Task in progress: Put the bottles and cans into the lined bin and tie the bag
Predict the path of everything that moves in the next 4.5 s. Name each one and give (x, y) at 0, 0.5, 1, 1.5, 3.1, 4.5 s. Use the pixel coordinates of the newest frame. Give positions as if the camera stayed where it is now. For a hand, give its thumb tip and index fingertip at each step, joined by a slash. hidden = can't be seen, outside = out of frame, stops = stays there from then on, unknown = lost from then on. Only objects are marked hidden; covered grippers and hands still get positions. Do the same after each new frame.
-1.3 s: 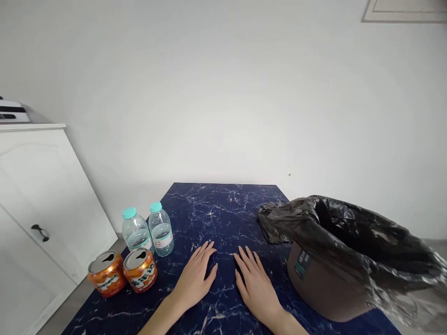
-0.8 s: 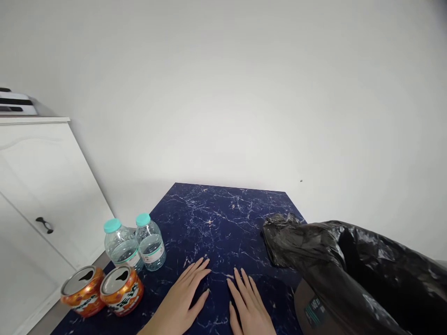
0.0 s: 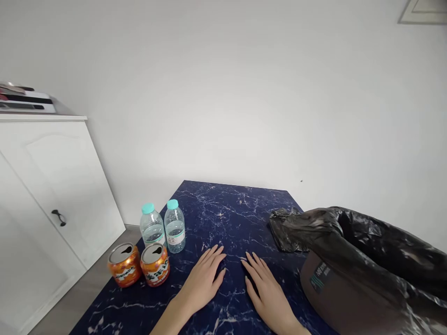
brown plastic bin: (356, 290) (356, 290) (356, 290) (356, 290) hidden (254, 285)
black bin liner bag: (377, 256) (377, 256) (377, 256) (377, 256) hidden (261, 262)
right hand: (245, 280)/(240, 260) (244, 279)/(239, 260) (246, 278)/(241, 259) (276, 326)/(263, 303) unknown

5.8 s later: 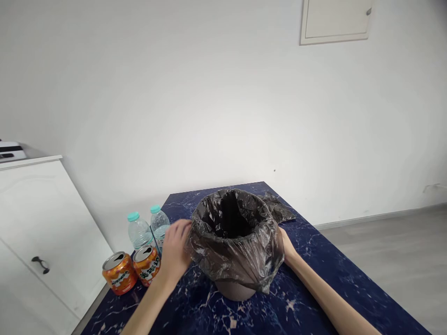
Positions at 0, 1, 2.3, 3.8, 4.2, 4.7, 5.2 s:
black bin liner bag: (235, 237) (225, 238) (225, 238) (236, 236) (237, 237) (233, 240) (232, 246)
clear water bottle with teal cap: (160, 226) (170, 236) (225, 211) (229, 225) stops
left hand: (193, 239)/(196, 224) (182, 209)/(186, 208) (242, 174)/(244, 179) (295, 284)/(300, 271) (264, 283)/(278, 265) (250, 294)/(268, 286) (217, 311)/(232, 308)
right hand: (266, 223)/(261, 231) (260, 235)/(260, 243) (258, 237)/(255, 242) (264, 227)/(259, 236) (266, 226)/(258, 230) (274, 201)/(254, 203) unknown

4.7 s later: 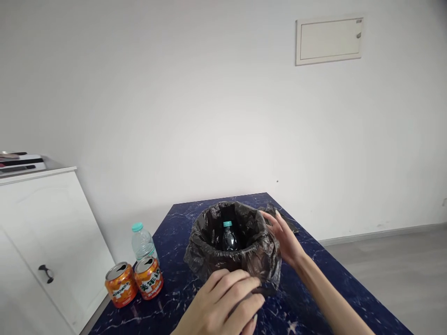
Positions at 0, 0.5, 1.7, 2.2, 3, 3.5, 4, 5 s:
clear water bottle with teal cap: (144, 246) (144, 246) (186, 184) (234, 221) (244, 227) stops
orange soda can: (122, 285) (122, 285) (122, 285) (122, 285) (122, 285) (122, 285) (122, 285) (130, 269)
left hand: (246, 308)/(263, 301) (213, 323)/(228, 321) (176, 172)/(165, 157) (242, 192)/(241, 186) (249, 205)/(245, 198) (189, 199)/(190, 197) (131, 258)/(121, 256) (136, 271)/(114, 259)

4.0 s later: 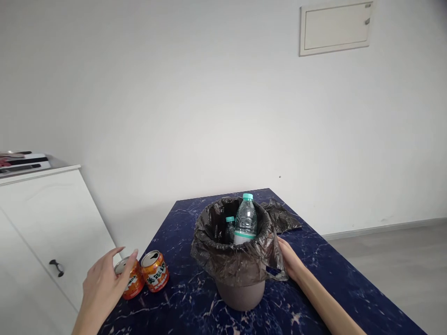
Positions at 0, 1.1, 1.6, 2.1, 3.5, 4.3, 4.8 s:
orange soda can: (131, 279) (137, 262) (130, 245) (122, 226) (228, 224) (224, 227) (224, 227)
left hand: (137, 253)/(127, 250) (142, 264)/(120, 254) unknown

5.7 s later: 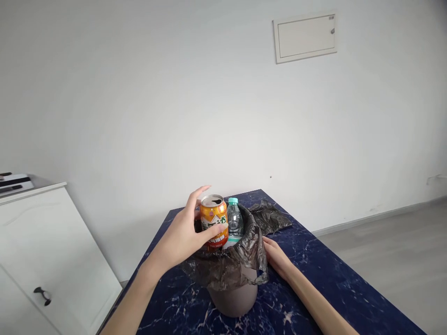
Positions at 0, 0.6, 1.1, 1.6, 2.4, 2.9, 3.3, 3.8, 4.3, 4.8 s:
black bin liner bag: (226, 262) (226, 262) (226, 262) (225, 262) (214, 225) (211, 217) (215, 233) (224, 236) (217, 231) (219, 231)
orange soda can: (214, 221) (217, 232) (205, 239) stops
left hand: (224, 225)/(211, 191) (223, 222)/(220, 205) (202, 209)/(202, 204) (185, 230)/(188, 228) (167, 196)/(164, 187) (138, 208)/(129, 206) (145, 217)/(143, 215) (188, 208)/(181, 203) (183, 203)/(173, 211) (155, 237)/(135, 244)
right hand: (253, 241)/(253, 243) (254, 242)/(253, 242) (253, 242)/(253, 242) (260, 226)/(251, 232) (258, 175)/(258, 169) (289, 174)/(290, 172) (280, 193)/(284, 193) (247, 210)/(248, 194) (253, 194)/(260, 192) (296, 221)/(306, 215)

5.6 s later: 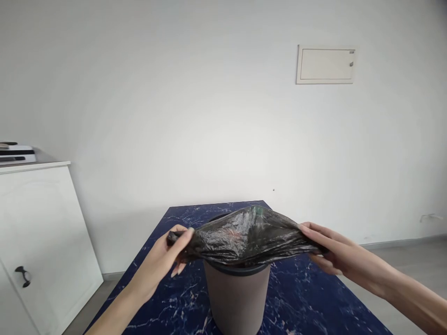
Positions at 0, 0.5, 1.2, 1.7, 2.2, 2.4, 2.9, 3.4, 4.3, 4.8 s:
black bin liner bag: (242, 237) (242, 222) (242, 238) (244, 243) (245, 254) (252, 252) (249, 256) (246, 248) (220, 252) (228, 252)
left hand: (191, 232)/(190, 244) (196, 198)/(181, 194) (176, 220)/(162, 229) (190, 227)/(186, 218) (290, 233)/(293, 235) (275, 221)/(294, 218) (266, 216)/(295, 218) (238, 230)/(236, 200) (176, 249)/(175, 263) (226, 224)/(235, 235)
right hand: (303, 230)/(300, 238) (292, 192)/(291, 186) (320, 208)/(316, 204) (304, 203)/(300, 201) (297, 199)/(291, 200) (305, 217)/(300, 191) (245, 239)/(246, 215) (247, 206)/(243, 228) (234, 253)/(222, 236) (216, 253)/(225, 256)

